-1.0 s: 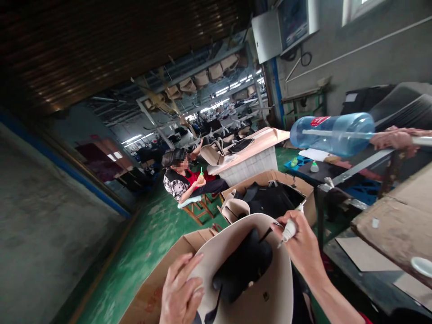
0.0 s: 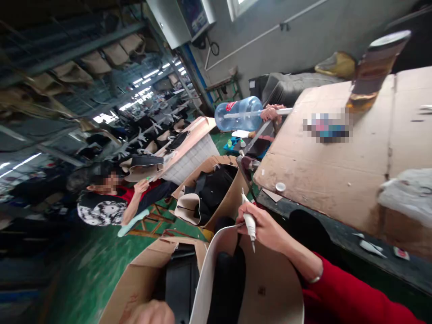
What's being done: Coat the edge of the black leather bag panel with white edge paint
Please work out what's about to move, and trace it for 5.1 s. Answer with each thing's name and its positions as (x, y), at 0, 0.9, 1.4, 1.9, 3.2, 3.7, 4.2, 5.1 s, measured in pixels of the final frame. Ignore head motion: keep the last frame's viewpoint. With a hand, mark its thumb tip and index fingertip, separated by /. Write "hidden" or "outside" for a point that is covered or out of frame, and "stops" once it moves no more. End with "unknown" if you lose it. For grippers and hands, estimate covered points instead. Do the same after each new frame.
black leather bag panel with beige lining: (243, 283) (243, 278) (253, 265) (276, 247) (284, 250) (283, 251) (282, 248) (290, 247)
white edge paint applicator pen: (249, 222) (245, 221) (253, 220) (317, 186) (311, 189) (307, 190) (324, 182) (315, 188)
left hand: (167, 270)/(169, 267) (234, 237)/(239, 228) (243, 226)/(243, 225) (260, 212)/(256, 214) (278, 210)/(278, 210) (277, 212)/(277, 217) (274, 208)/(275, 212) (272, 199)/(269, 199)
right hand: (238, 229)/(242, 221) (232, 231)/(238, 224) (243, 219)/(240, 212) (297, 182)/(299, 184) (293, 187)/(295, 198) (290, 189)/(294, 201) (305, 178)/(303, 185) (297, 185)/(296, 187)

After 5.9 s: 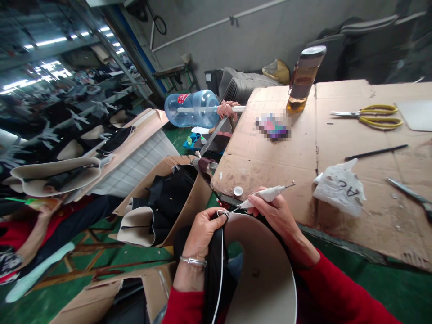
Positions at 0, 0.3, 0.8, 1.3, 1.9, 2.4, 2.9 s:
black leather bag panel with beige lining: (250, 272) (248, 272) (244, 274) (241, 279) (234, 289) outside outside
white edge paint applicator pen: (267, 195) (263, 196) (260, 229) (245, 226) (243, 233) (264, 220) (293, 189)
left hand: (230, 216)/(228, 215) (229, 217)/(227, 214) (221, 216)/(219, 213) (214, 220)/(213, 218) (212, 231)/(213, 222) (164, 233)/(163, 226) (26, 318)/(31, 307)
right hand: (249, 196)/(249, 205) (244, 199)/(247, 209) (239, 238)/(231, 228) (231, 231)/(227, 219) (231, 229)/(227, 230) (243, 217)/(245, 212) (274, 184)/(278, 178)

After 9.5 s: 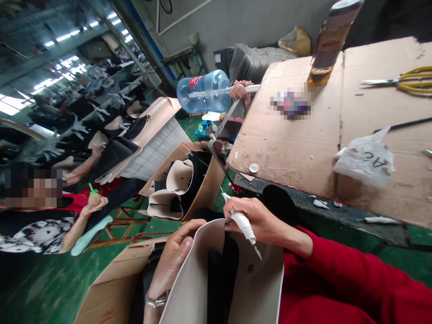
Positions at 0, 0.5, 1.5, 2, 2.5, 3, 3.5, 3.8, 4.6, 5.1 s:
black leather bag panel with beige lining: (226, 277) (234, 272) (251, 235) (262, 225) (263, 225) (264, 229) (264, 233) (265, 235) (259, 231) (265, 232)
white edge paint applicator pen: (241, 221) (236, 221) (293, 167) (282, 166) (297, 159) (285, 165) (280, 166) (277, 165) (282, 167) (288, 166)
left hand: (194, 233)/(206, 223) (233, 229)/(233, 223) (239, 201)/(240, 201) (251, 185)/(249, 186) (255, 186)/(253, 186) (255, 190)/(254, 190) (253, 192)/(254, 195) (253, 195)/(252, 198) (244, 187)/(244, 186) (247, 185)/(243, 184)
right hand: (224, 229)/(230, 222) (228, 222)/(228, 219) (271, 166)/(269, 164) (265, 166)/(266, 167) (279, 158)/(277, 162) (267, 167)/(268, 176) (264, 169)/(268, 180) (262, 167)/(267, 177) (265, 168)/(265, 168) (269, 167)/(269, 165)

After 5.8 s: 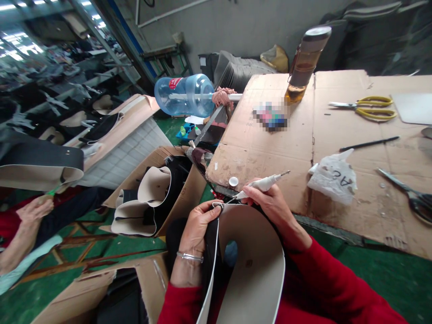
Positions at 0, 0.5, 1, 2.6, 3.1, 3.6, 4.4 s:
black leather bag panel with beige lining: (243, 265) (242, 268) (238, 273) outside outside outside outside
white edge paint applicator pen: (262, 185) (259, 186) (259, 222) (250, 219) (213, 223) (175, 239) (186, 267)
left hand: (225, 207)/(222, 203) (225, 208)/(221, 204) (218, 209)/(214, 205) (69, 264)/(77, 253) unknown
right hand: (244, 188)/(246, 197) (239, 190)/(240, 198) (234, 229)/(227, 220) (220, 209)/(222, 203) (196, 226)/(198, 216) (163, 250)/(160, 238) (180, 279)/(170, 272)

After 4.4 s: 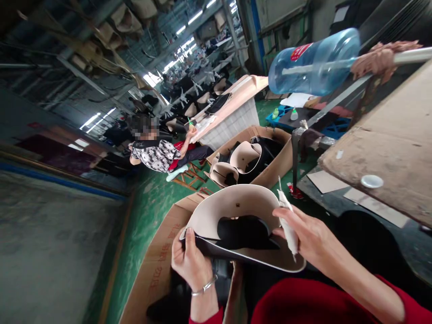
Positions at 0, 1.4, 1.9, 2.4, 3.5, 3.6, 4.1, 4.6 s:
black leather bag panel with beige lining: (240, 229) (260, 247) (301, 262) (290, 264) (308, 270) (311, 270) (330, 277) (344, 264)
white edge paint applicator pen: (288, 223) (319, 214) (337, 182) (349, 213) (324, 206) (327, 206) (349, 211) outside
left hand: (191, 228)/(188, 228) (220, 242)/(228, 244) unknown
right hand: (280, 228)/(273, 218) (298, 215)/(305, 210) (312, 190)/(322, 177) (325, 219)/(326, 203) (302, 210)/(308, 201) (305, 210)/(312, 200) (325, 206)/(329, 204) outside

